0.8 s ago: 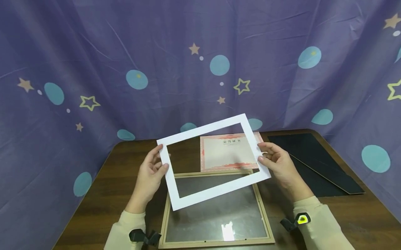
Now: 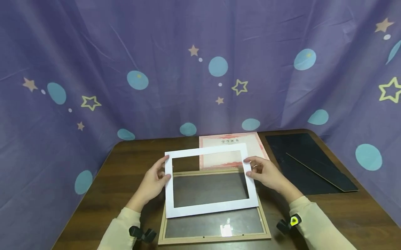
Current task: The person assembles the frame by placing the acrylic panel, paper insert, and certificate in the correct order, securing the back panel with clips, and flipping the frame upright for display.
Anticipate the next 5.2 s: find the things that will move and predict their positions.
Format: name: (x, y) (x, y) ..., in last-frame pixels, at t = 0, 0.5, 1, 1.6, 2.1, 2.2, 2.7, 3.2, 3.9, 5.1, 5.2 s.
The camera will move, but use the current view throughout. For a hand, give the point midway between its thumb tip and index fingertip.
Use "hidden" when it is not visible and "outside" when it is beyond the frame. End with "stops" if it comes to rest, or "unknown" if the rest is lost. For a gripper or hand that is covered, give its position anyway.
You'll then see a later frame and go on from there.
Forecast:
white paper mat insert: (210, 180) (210, 187) (211, 195) (212, 200) stops
left hand: (165, 165) (167, 172) (167, 179) (169, 184) (169, 185) (169, 186) (168, 187) (169, 187) (170, 188) (172, 196) (172, 196)
right hand: (241, 168) (242, 177) (242, 184) (244, 191) (244, 193) (244, 193) (243, 193) (243, 193) (243, 195) stops

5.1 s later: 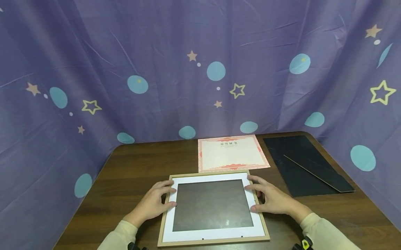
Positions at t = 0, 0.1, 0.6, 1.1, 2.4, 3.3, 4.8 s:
left hand: (172, 198) (172, 197) (171, 207) (171, 207) (174, 191) (194, 164) (194, 164)
right hand: (243, 199) (243, 199) (243, 197) (241, 198) (242, 193) (256, 162) (250, 163)

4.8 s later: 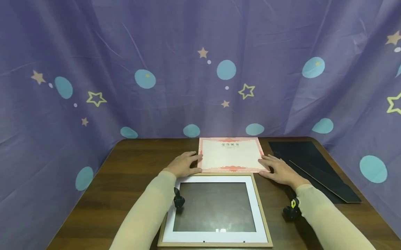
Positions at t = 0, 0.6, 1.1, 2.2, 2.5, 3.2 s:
red-bordered certificate: (231, 155) (230, 155) (231, 156) (231, 155) (231, 154) (233, 146)
left hand: (198, 164) (197, 165) (196, 164) (198, 157) (199, 159) (201, 154)

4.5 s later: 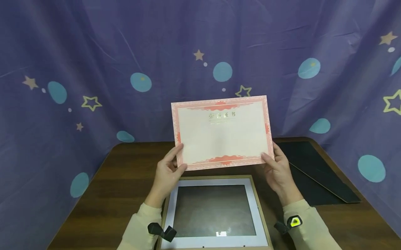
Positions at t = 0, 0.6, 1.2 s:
red-bordered certificate: (223, 134) (232, 136) (231, 136)
left hand: (180, 155) (188, 158) (186, 158)
right hand: (259, 147) (250, 151) (263, 145)

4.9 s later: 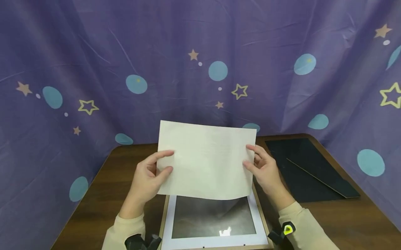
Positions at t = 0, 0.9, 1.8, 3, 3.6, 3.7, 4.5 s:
red-bordered certificate: (207, 160) (211, 191) (212, 199) (211, 209) (211, 211) stops
left hand: (168, 161) (168, 189) (168, 196) (165, 205) (166, 211) (166, 213) (173, 223)
right hand: (240, 154) (242, 178) (242, 184) (242, 193) (243, 195) (243, 194) (244, 208)

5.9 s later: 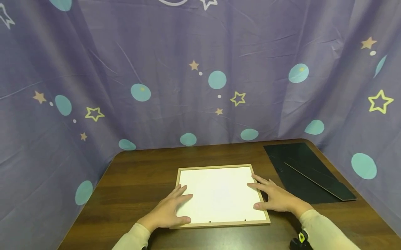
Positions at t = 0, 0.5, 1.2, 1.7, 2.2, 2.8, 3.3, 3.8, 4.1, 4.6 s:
black back panel with stand: (306, 172) (306, 172) (306, 172) (306, 172) (306, 172) (305, 174) (297, 175) (288, 177) (285, 178) (285, 179)

